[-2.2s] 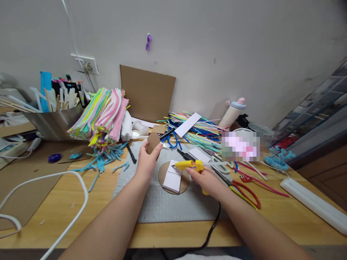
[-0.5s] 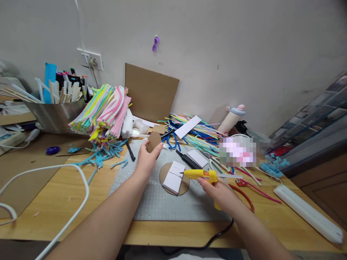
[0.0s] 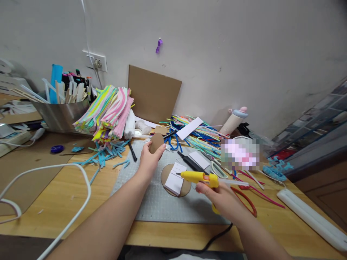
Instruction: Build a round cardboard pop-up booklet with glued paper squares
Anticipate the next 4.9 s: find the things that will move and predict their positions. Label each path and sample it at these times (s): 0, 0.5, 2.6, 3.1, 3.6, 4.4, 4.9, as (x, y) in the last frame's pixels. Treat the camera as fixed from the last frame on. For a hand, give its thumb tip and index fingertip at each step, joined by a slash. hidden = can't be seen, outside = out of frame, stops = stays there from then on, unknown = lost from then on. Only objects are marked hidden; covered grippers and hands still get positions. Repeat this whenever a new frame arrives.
yellow hot glue gun: (206, 180) (199, 179) (199, 187) (208, 191) (211, 190) (208, 193) (206, 196)
right hand: (197, 182)/(194, 186) (192, 181)/(188, 185) (191, 190)/(187, 191) (199, 194)/(200, 201) (200, 196)/(199, 197) (199, 196)/(198, 201) (198, 201)/(197, 202)

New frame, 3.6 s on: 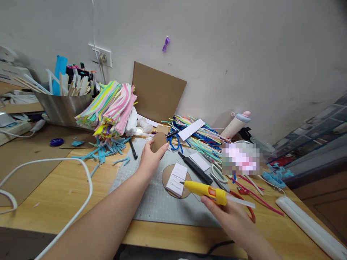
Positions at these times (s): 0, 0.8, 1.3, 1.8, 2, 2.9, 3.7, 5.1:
yellow hot glue gun: (211, 193) (208, 196) (206, 198) (231, 183) (226, 176) (224, 172) stops
cardboard disc with white paper squares: (177, 181) (177, 181) (177, 181) (177, 181) (177, 181) (177, 181) (181, 175) (192, 168)
plain cardboard disc: (158, 142) (159, 142) (159, 142) (159, 143) (159, 143) (163, 144) hidden (182, 170)
right hand: (201, 198)/(199, 199) (200, 199)/(197, 203) (199, 203)/(197, 204) (223, 181)/(220, 190) (224, 175)/(221, 172) (195, 187)/(196, 180) (190, 174)/(186, 167) (193, 183)/(190, 162)

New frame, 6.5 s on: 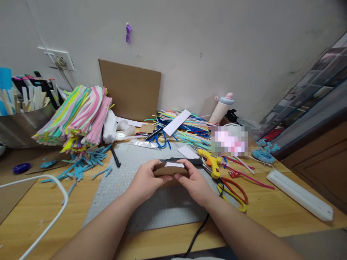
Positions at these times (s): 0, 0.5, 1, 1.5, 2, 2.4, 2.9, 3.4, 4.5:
plain cardboard disc: (171, 171) (171, 171) (171, 171) (173, 171) (174, 173) (173, 169) (174, 177) (175, 177) (172, 174)
left hand: (171, 176)/(168, 172) (171, 176)/(168, 172) (171, 177)/(167, 172) (171, 174)/(169, 161) (171, 177)/(171, 173) (168, 169)/(166, 163) (176, 183)/(173, 174) (177, 182)/(170, 179) (174, 182)/(172, 174)
right hand: (174, 174)/(174, 164) (174, 174)/(174, 164) (175, 173)/(175, 163) (177, 174)/(178, 163) (173, 178)/(173, 171) (177, 174)/(180, 156) (174, 181)/(175, 169) (173, 181)/(176, 174) (173, 182)/(174, 173)

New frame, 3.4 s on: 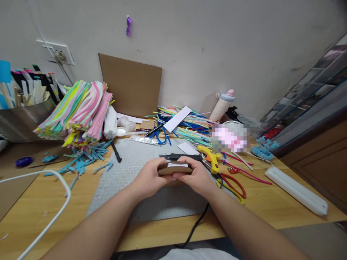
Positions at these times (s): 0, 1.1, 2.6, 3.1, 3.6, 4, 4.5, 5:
left hand: (177, 176)/(170, 173) (174, 176)/(172, 168) (172, 175)/(173, 161) (172, 177)/(175, 163) (172, 170)/(169, 162) (172, 170)/(171, 163) (171, 168)/(168, 163) (175, 176)/(180, 157)
right hand: (173, 175)/(176, 168) (173, 176)/(174, 167) (174, 170)/(174, 157) (172, 173)/(174, 163) (178, 168)/(177, 153) (176, 170)/(174, 155) (173, 169)/(174, 159) (171, 173)/(170, 155)

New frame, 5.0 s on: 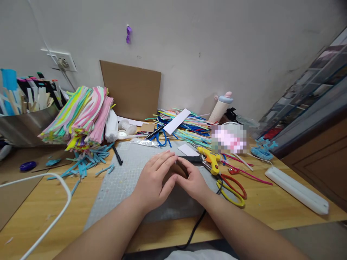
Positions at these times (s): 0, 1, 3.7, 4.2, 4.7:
left hand: (175, 177)/(180, 159) (164, 165)/(163, 145) (227, 187)/(224, 156) (229, 189)/(227, 160) (181, 159)/(174, 144)

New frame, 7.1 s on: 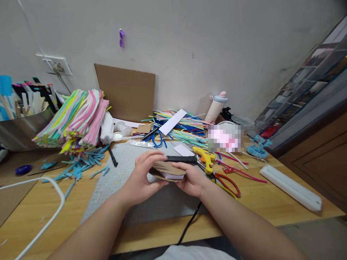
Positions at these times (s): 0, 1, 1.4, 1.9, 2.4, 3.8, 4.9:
cardboard disc with white paper squares: (167, 175) (164, 161) (165, 162) (165, 164) (166, 166) (162, 166) (161, 174)
plain cardboard disc: (168, 169) (164, 166) (165, 167) (165, 168) (166, 170) (162, 170) (161, 171)
left hand: (162, 177)/(165, 160) (162, 167)/(158, 158) (162, 164)/(157, 151) (145, 156)/(156, 155) (149, 156)/(157, 152) (158, 162)/(158, 165) (164, 178)/(162, 170)
right hand: (173, 162)/(167, 163) (169, 169)/(169, 160) (170, 164)/(171, 156) (183, 158)/(175, 152) (179, 158)/(173, 151) (165, 171)/(166, 167) (172, 161)/(164, 171)

